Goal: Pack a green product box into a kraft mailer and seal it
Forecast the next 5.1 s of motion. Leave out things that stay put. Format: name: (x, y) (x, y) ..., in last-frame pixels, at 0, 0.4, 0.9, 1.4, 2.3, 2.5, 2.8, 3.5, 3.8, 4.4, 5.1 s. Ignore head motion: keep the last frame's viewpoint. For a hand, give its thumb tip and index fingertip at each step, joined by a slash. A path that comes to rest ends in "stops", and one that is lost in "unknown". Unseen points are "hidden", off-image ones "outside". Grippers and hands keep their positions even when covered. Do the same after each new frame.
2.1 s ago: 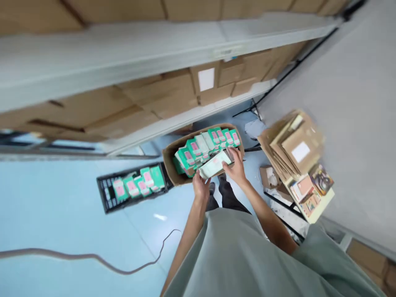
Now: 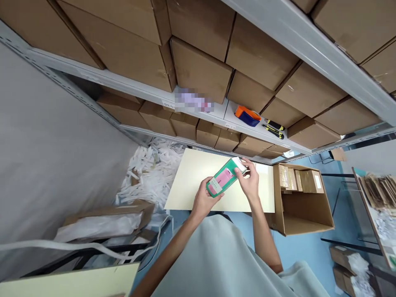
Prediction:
green product box: (225, 177) (232, 180) (230, 177) (233, 183) (241, 189) (240, 185) (237, 186) (236, 184) (238, 184) (235, 184) (232, 186)
left hand: (223, 193)/(212, 179) (226, 196)/(222, 183) (228, 195)/(216, 179) (232, 201)/(221, 187) (230, 203)/(229, 192) (236, 203)/(226, 185) (228, 201)/(226, 191) (226, 199)/(225, 191) (224, 196)/(223, 189) (221, 197)/(223, 192) (219, 198)/(216, 191)
right hand: (235, 168)/(239, 165) (243, 170)/(244, 163) (238, 167)/(239, 161) (244, 170)/(241, 164) (253, 178)/(248, 169) (247, 175)/(246, 168) (254, 175)/(248, 168) (252, 174)/(248, 168) (247, 173)/(247, 168) (246, 172)/(244, 166) (241, 175)/(241, 169)

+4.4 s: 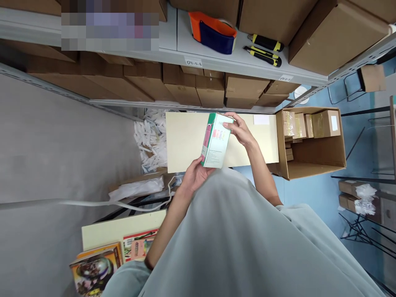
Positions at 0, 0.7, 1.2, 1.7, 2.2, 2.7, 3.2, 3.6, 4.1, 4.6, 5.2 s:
green product box: (216, 141) (214, 144) (187, 136) (176, 129) stops
kraft mailer box: hidden hidden hidden hidden hidden outside outside outside outside outside (227, 158)
left hand: (204, 157)/(208, 152) (202, 158)/(201, 151) (181, 148)/(182, 152) (172, 139)/(177, 140) (131, 182)/(136, 179) outside outside outside outside outside (205, 164)/(198, 159)

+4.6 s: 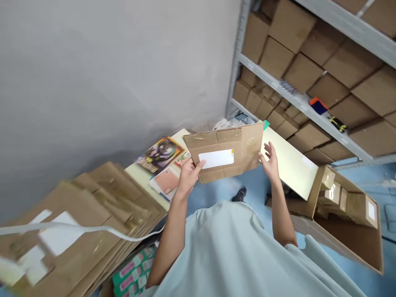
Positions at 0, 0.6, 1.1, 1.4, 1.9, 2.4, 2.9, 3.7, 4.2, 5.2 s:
kraft mailer box: (224, 153) (285, 150) (284, 149) (287, 148) (283, 147) (283, 147) (284, 146) (284, 150) (283, 147) (283, 147)
orange and blue tape dispenser: (318, 106) (318, 106) (318, 106) (318, 106) (318, 106) (318, 106) (318, 106) (318, 106) (314, 103) (303, 127)
left hand: (207, 161)/(202, 157) (276, 142)/(273, 138) (283, 144)/(281, 141) (278, 140)/(280, 139) (282, 149)/(280, 146) (277, 143)/(278, 140) (278, 141)/(277, 139) (278, 145)/(278, 144) (306, 118)/(307, 116) (299, 132)/(296, 133)
right hand: (259, 153)/(267, 141) (300, 161)/(299, 159) (291, 159)/(292, 162) (295, 159)/(293, 160) (286, 154)/(287, 153) (290, 154)/(291, 150) (292, 150)/(291, 150) (293, 156)/(290, 155) (315, 110)/(315, 108) (302, 129)/(296, 131)

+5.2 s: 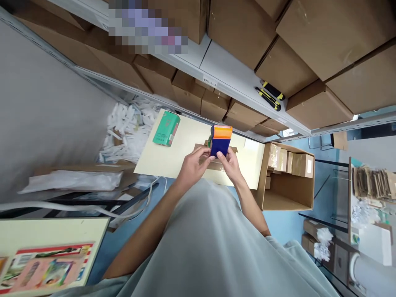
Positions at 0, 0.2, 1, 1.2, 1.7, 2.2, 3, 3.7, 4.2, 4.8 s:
kraft mailer box: (213, 157) (213, 157) (213, 157) (213, 157) (213, 157) (213, 157) (214, 156) (218, 157) (222, 157) (223, 158)
orange and blue tape dispenser: (220, 141) (220, 147) (212, 169) (214, 170) (226, 147) (223, 151) (223, 154) (235, 157) (256, 160) (246, 160)
left hand: (214, 156)/(214, 153) (208, 153)/(208, 145) (202, 160)/(201, 161) (198, 161)/(197, 162) (201, 148)/(199, 150) (197, 149)/(196, 151) (213, 156)/(205, 141) (221, 161)/(215, 143) (223, 162)/(215, 144) (223, 165)/(215, 145)
right hand: (216, 151)/(214, 144) (217, 157)/(216, 152) (213, 174)/(220, 175) (216, 175)/(226, 177) (226, 150)/(237, 153) (222, 153)/(230, 157) (222, 154)/(225, 156) (233, 160)/(239, 162) (251, 164)/(258, 164) (246, 164)/(247, 164)

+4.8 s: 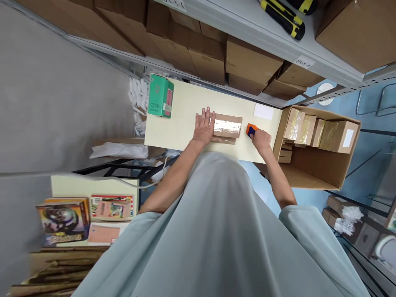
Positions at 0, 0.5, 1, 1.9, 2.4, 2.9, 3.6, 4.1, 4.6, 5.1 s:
kraft mailer box: (224, 128) (219, 126) (219, 126) (218, 127) (218, 117) stops
orange and blue tape dispenser: (252, 131) (228, 32) outside outside stops
pink and white booklets: (106, 233) (106, 233) (106, 233) (106, 233) (106, 233) (106, 233) (106, 233) (106, 233) (112, 226) (109, 228)
red and white magazine: (112, 201) (112, 201) (112, 201) (112, 201) (112, 201) (112, 201) (112, 201) (112, 201) (85, 213) (71, 225)
left hand: (224, 137)/(214, 112) (226, 78)/(233, 47) (189, 36)/(186, 2) (207, 120)/(208, 123) (202, 132)/(202, 122) (203, 125)/(200, 111) (163, 144)/(151, 139) (99, 229)/(100, 231) (108, 234)/(108, 241) (103, 235)/(114, 234)
right hand: (252, 135)/(255, 135) (234, 66)/(238, 60) outside (235, 124)/(234, 125) (233, 133)/(233, 131) (230, 130)/(235, 126) (209, 142)/(215, 127) (128, 196)/(130, 186) (109, 210)/(110, 194) (113, 205)/(114, 190)

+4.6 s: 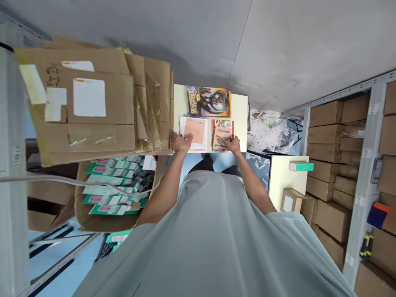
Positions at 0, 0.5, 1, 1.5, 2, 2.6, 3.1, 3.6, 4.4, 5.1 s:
pink and white booklets: (194, 134) (196, 133) (212, 135) (221, 138) (227, 140) (228, 144) (237, 136) (223, 132) (211, 110) (204, 102)
peach booklet with colorful picture: (222, 139) (221, 137) (228, 139) (205, 132) (214, 140) (206, 134) (198, 129) (222, 138) (219, 110) (208, 96)
red and white magazine: (223, 128) (221, 126) (230, 123) (229, 117) (227, 102) (227, 102) (227, 102) (224, 97) (218, 88) (200, 75)
left hand: (193, 136)/(178, 132) (198, 137)/(189, 138) (211, 139)/(206, 139) (211, 130)/(208, 136) (216, 127)/(220, 138) (217, 132)/(219, 137) (192, 125)/(194, 129) (218, 136)/(216, 133) (216, 115)/(215, 116) (209, 101)/(209, 107)
right hand: (222, 139)/(231, 137) (221, 139)/(232, 138) (223, 136)/(227, 138) (221, 136)/(226, 136) (229, 136)/(231, 135) (234, 142)/(231, 141) (240, 134)/(240, 135) (224, 133)/(227, 137) (215, 117)/(221, 106) (203, 99)/(203, 88)

